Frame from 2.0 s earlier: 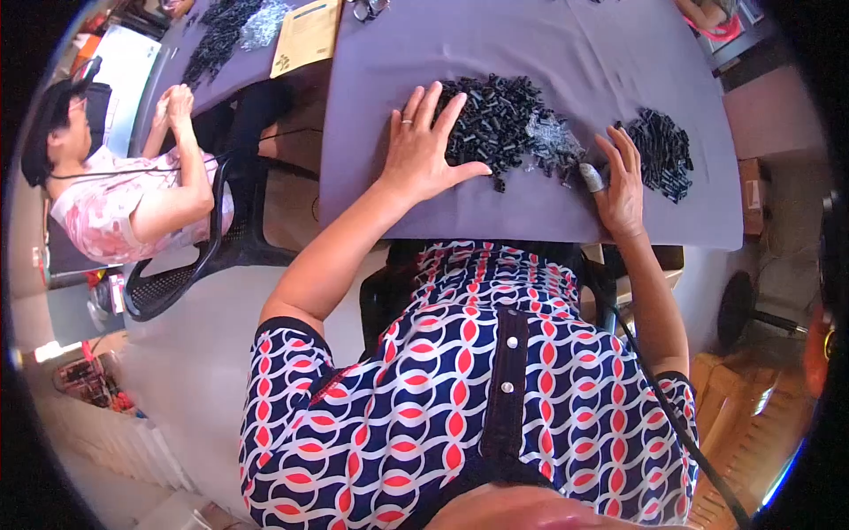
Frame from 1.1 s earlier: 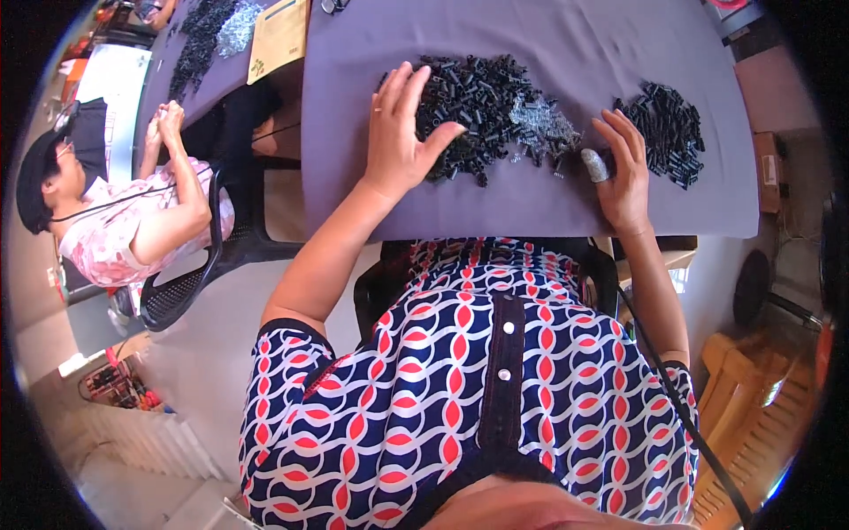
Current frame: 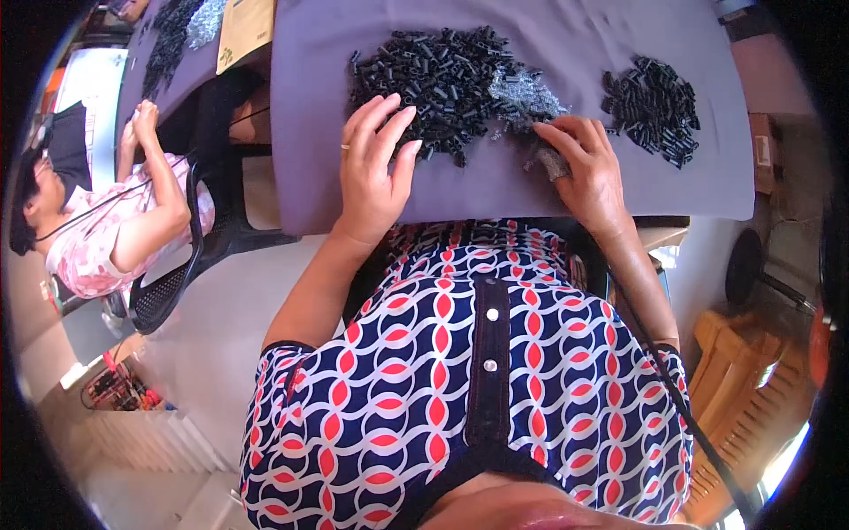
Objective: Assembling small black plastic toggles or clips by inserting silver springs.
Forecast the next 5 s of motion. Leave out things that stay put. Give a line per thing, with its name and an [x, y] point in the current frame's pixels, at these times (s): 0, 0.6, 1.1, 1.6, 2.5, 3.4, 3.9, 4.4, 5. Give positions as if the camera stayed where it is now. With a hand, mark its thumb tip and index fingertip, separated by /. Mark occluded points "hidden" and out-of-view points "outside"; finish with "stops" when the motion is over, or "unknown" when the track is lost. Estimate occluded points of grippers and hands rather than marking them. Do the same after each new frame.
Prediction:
black plastic toggle barrel: hidden hidden [519, 134] [481, 198] [483, 188] [494, 193] [499, 222] [471, 212] [473, 208]
left hand: [412, 140]/[413, 109] [536, 161]/[534, 151] [507, 141]/[510, 128] [480, 202]/[480, 201] [475, 188]/[485, 184] [489, 199]/[497, 191] [492, 223]/[501, 217] [462, 215]/[470, 211] [465, 210]/[472, 207]
right hand: [566, 172]/[543, 133] [579, 182]/[573, 149] [581, 180]/[577, 150] [556, 184]/[532, 148] [564, 178]/[543, 145] [527, 203]/[515, 179] [505, 230]/[507, 208] [510, 171]/[487, 143] [532, 169]/[512, 147]

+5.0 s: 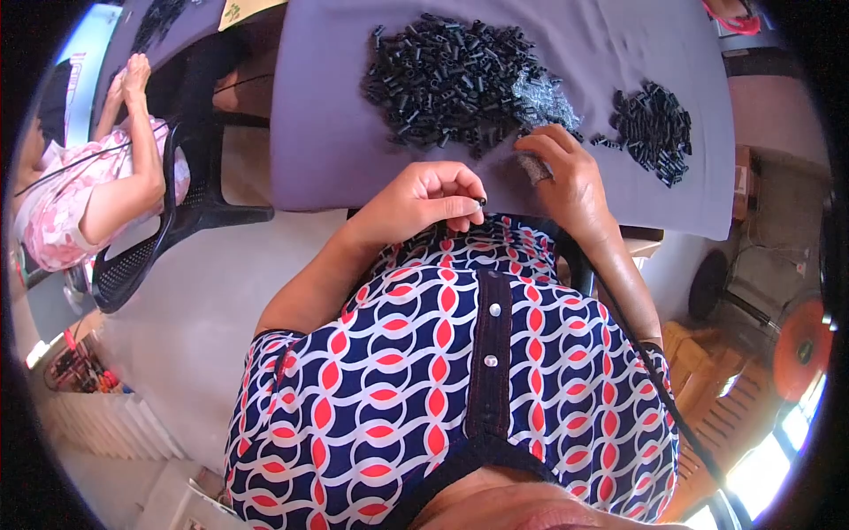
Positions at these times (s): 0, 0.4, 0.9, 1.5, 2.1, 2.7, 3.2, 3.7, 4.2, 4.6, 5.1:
black plastic toggle barrel: [480, 201] [481, 203] [481, 202] [517, 178] [518, 185] [509, 187] [524, 169] [524, 181] [520, 193] [554, 181] hidden
left hand: [472, 203]/[478, 201] [472, 206]/[479, 203] [473, 203]/[480, 200] [510, 180]/[515, 178] [511, 189]/[515, 185] [501, 188]/[507, 186] [513, 175]/[517, 166] [515, 179]/[528, 183] [510, 183]/[525, 188] [517, 182]/[523, 173] [509, 165]/[522, 158]
right hand: [538, 170]/[523, 146] [520, 156]/[499, 128] [536, 179]/[526, 150] [540, 192]/[531, 166] [534, 201]/[530, 180] [528, 201]/[518, 181] [531, 194]/[528, 143] [515, 201]/[520, 159] [507, 207]/[513, 173] [541, 181]/[556, 141] [605, 158]/[630, 117]

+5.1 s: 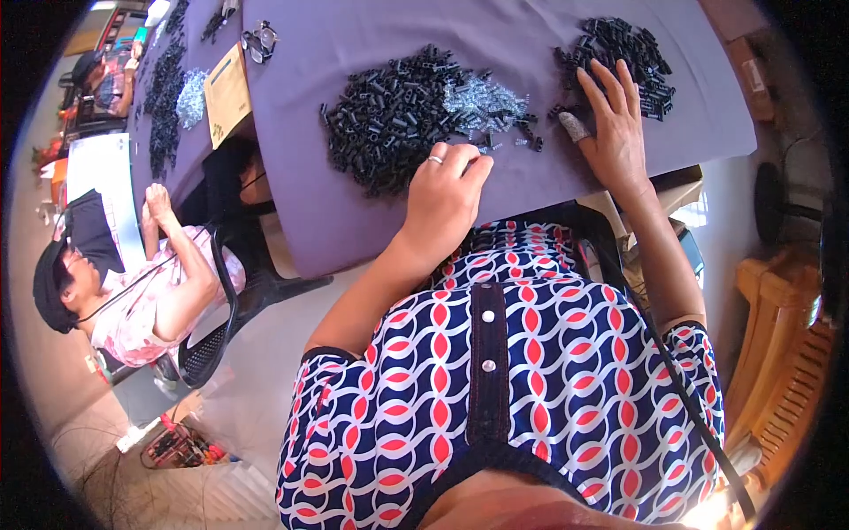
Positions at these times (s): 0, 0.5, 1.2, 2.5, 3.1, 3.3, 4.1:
left hand: [479, 175]/[487, 163] [471, 175]/[470, 169] [468, 199]/[468, 186] [460, 155]/[458, 146] [473, 149]/[475, 140] [496, 155]/[496, 143] [488, 153]/[492, 144]
right hand: [584, 121]/[582, 67] [527, 158]/[507, 132] [538, 156]/[521, 134] [546, 165]/[517, 138] [558, 160]/[538, 133] stops

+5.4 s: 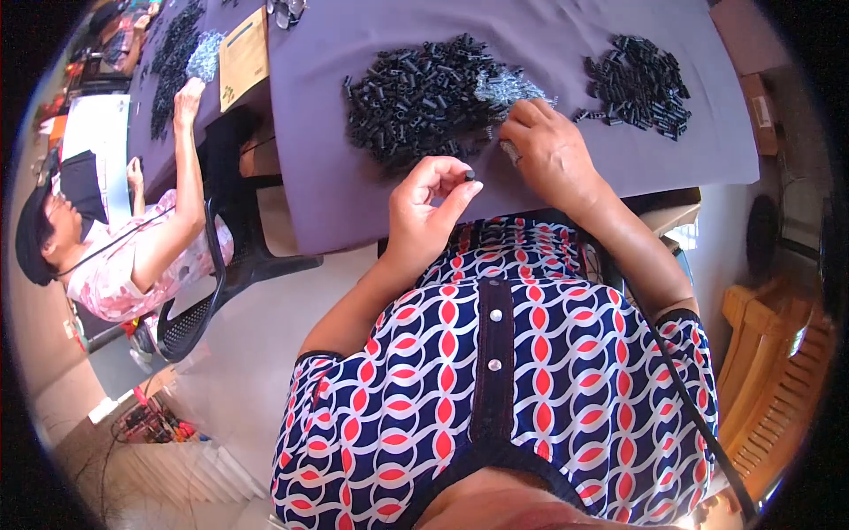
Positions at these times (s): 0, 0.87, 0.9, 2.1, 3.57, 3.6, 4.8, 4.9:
black plastic toggle barrel: [470, 175] [495, 182] [496, 184] [503, 179] [472, 172] [471, 172] [506, 201] [494, 190]
left hand: [471, 186]/[465, 174] [495, 186]/[498, 171] [496, 186]/[499, 170] [489, 179]/[498, 174] [458, 171]/[476, 176] [458, 172]/[476, 177] [495, 201]/[502, 202] [485, 192]/[492, 194]
right hand: [513, 147]/[510, 140] [516, 187]/[498, 167] [518, 185]/[499, 164] [518, 192]/[506, 171] [560, 153]/[539, 130] [560, 152]/[541, 130] [530, 200]/[518, 180] [555, 162]/[540, 140]

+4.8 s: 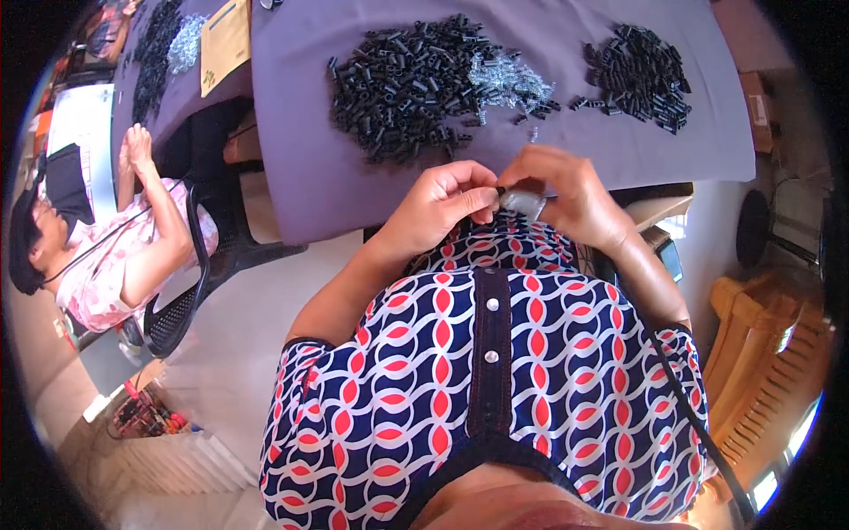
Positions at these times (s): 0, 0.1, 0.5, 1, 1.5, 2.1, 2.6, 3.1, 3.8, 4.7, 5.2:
black plastic toggle barrel: [500, 191] [488, 180] [458, 164] [475, 168] [494, 171] [497, 182] [501, 186] [495, 154] [511, 171] hidden hidden
left hand: [490, 191]/[496, 192] [479, 181]/[486, 183] [446, 164]/[454, 165] [466, 170]/[473, 166] [486, 171]/[491, 169] [490, 183]/[499, 183] [493, 190]/[496, 180] [485, 162]/[492, 154] [497, 166]/[514, 168] [495, 164]/[497, 143] [485, 171]/[492, 152]
right hand: [526, 191]/[514, 170] [552, 152]/[538, 129] [547, 129]/[528, 110] [501, 173]/[497, 156] [535, 180]/[511, 166] [530, 186]/[510, 178] [516, 187]/[509, 183] [531, 175]/[514, 125] [501, 193]/[500, 150] [601, 94]/[595, 48] [578, 111]/[574, 88]

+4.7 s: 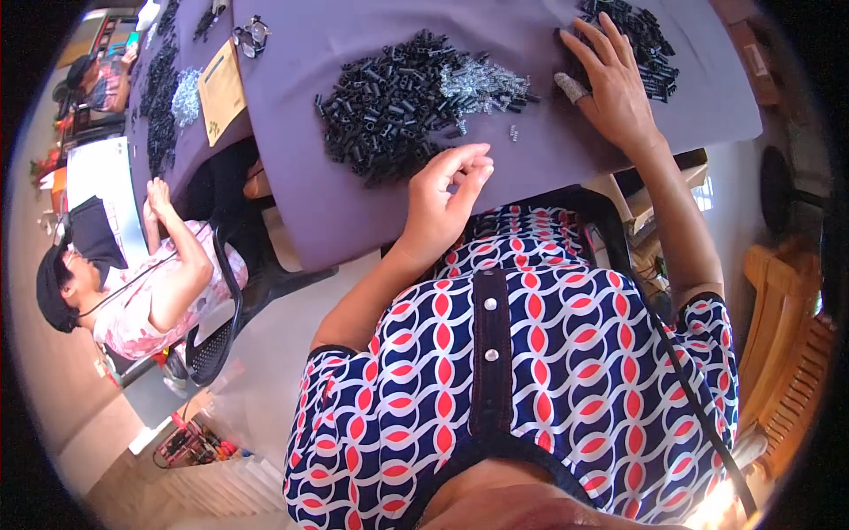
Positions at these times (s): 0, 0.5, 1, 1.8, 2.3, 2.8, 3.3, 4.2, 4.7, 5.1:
large pile of black plastic toggle parts: [386, 106] [386, 106] [386, 106] [386, 106] [386, 106] [391, 99] [385, 100] [393, 86] stops
left hand: [484, 169]/[483, 148] [476, 178]/[480, 158] [477, 176]/[481, 159] [483, 175]/[484, 159] [400, 167]/[326, 116] [390, 138]/[332, 87] [360, 96]/[332, 71] [318, 93]/[322, 75] [332, 96]/[324, 80] [340, 100]/[325, 85]
right hand: [582, 76]/[562, 30] [560, 99]/[551, 77] [556, 106]/[544, 86] [532, 128]/[511, 102] [510, 163]/[473, 134] [412, 134]/[384, 124] [419, 97]/[376, 88] [396, 136]/[370, 128] [430, 52]/[420, 38] [496, 35]/[477, 17]

